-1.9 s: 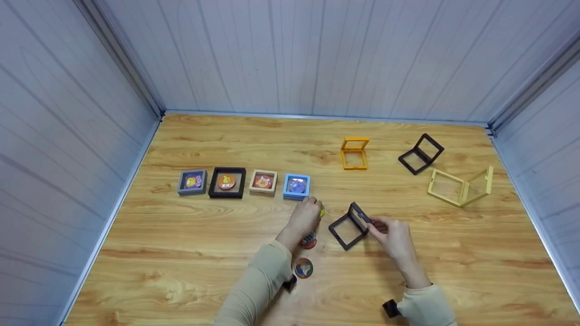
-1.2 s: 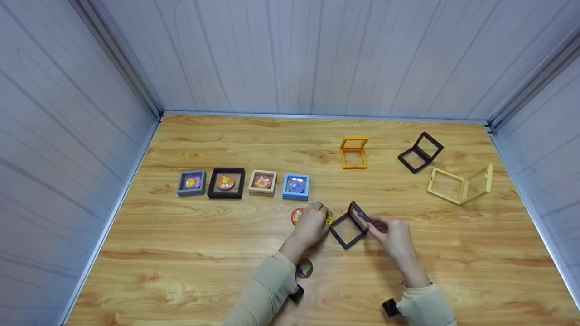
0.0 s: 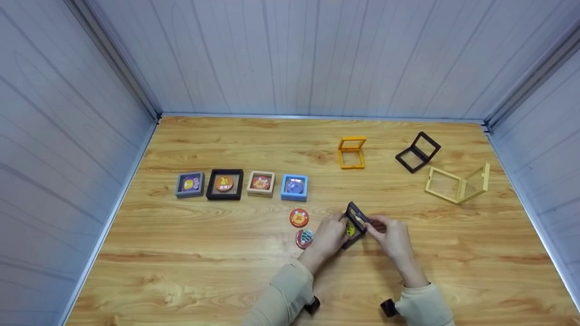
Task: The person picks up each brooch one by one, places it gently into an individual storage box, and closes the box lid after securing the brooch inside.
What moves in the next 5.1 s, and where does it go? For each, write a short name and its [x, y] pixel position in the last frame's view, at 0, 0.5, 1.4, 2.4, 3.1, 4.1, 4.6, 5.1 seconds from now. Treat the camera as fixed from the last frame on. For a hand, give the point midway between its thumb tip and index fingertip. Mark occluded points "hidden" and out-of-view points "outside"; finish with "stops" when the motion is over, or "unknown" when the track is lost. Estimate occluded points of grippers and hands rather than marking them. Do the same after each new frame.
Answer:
left hand: [345, 226] [339, 225] [333, 230] stops
right hand: [363, 221] [363, 221] [360, 224] [343, 242] [343, 244] [343, 244] [349, 233] [360, 193]

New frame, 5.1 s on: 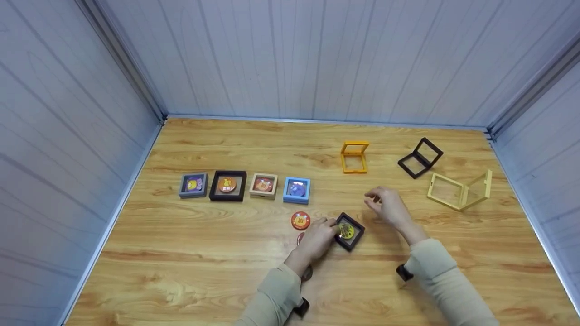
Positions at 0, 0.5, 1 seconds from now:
right hand: [362, 197] [368, 160] unknown

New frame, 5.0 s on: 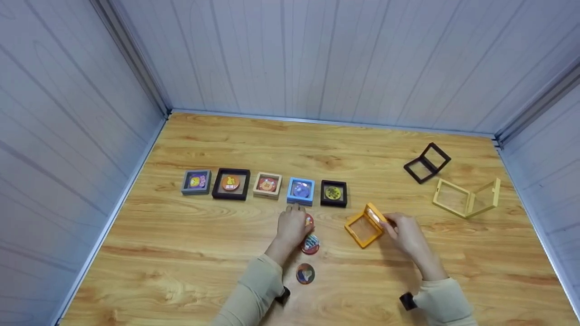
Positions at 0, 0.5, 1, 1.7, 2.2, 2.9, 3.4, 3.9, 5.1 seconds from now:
orange hinged display box: [367, 226] [359, 233] [356, 236] [357, 236] [359, 236] [360, 235] [360, 234] [358, 235] [356, 236]
round red-orange cartoon brooch: [307, 222] [307, 221] [307, 220] [331, 233] [348, 239] stops
left hand: [305, 218] [304, 218] [306, 217] [330, 232] [347, 236] [354, 236] [355, 236] [346, 237] [336, 236]
right hand: [377, 218] [371, 226] [368, 230] stops

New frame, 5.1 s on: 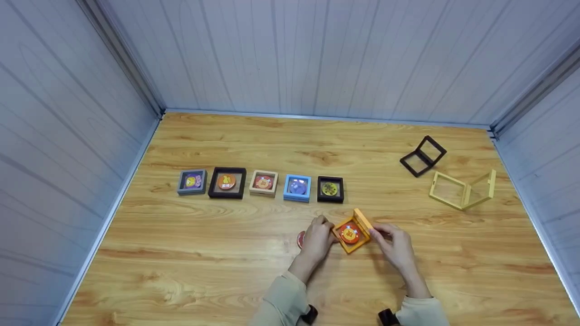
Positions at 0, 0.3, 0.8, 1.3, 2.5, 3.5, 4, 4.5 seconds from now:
orange hinged display box: [353, 232] [352, 232] [351, 233] [351, 233] [349, 233] [357, 230] [365, 223] [366, 216]
round red-orange cartoon brooch: [350, 234] [350, 234] [350, 234] [350, 234] [349, 233] [357, 231] [365, 224] [366, 217]
left hand: [333, 232] [333, 233] [333, 233] [333, 233] [333, 233] [313, 233] [307, 237] [304, 234]
right hand: [367, 227] [365, 229] [356, 236] [348, 243] [345, 248] [357, 241] [367, 234] [371, 225]

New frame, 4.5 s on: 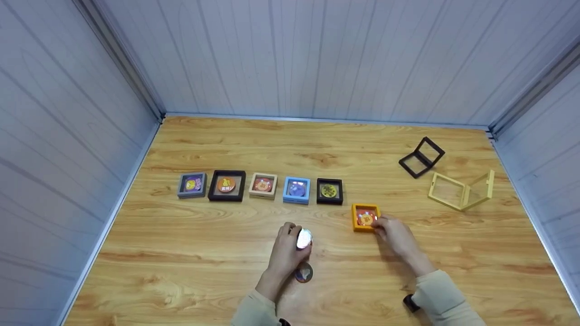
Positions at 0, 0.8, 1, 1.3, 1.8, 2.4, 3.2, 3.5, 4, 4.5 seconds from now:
orange hinged display box: [365, 217] [366, 200] [364, 197] stops
round red-orange cartoon brooch: [365, 218] [366, 201] [364, 198] stops
right hand: [370, 226] [369, 207] [368, 204] [367, 201] [380, 184] [423, 156] [436, 149] stops

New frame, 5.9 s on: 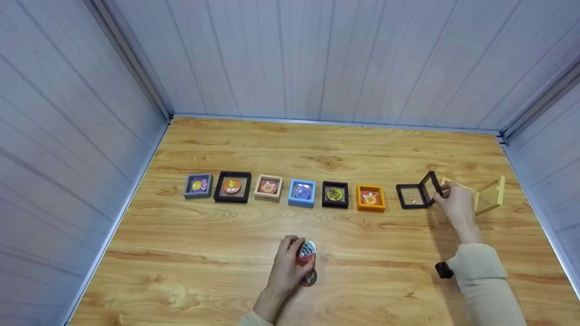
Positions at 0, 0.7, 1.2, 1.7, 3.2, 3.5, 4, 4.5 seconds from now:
round red and blue striped brooch: [307, 251] [309, 251] [311, 252] [314, 253] [341, 247] stops
black hinged display box: [420, 192] [412, 218] [394, 234] [369, 237] [346, 242] stops
left hand: [306, 248] [309, 248] [310, 248] [314, 249] [339, 243] stops
right hand: [436, 190] [429, 218] [411, 232] [385, 233] [358, 239] stops

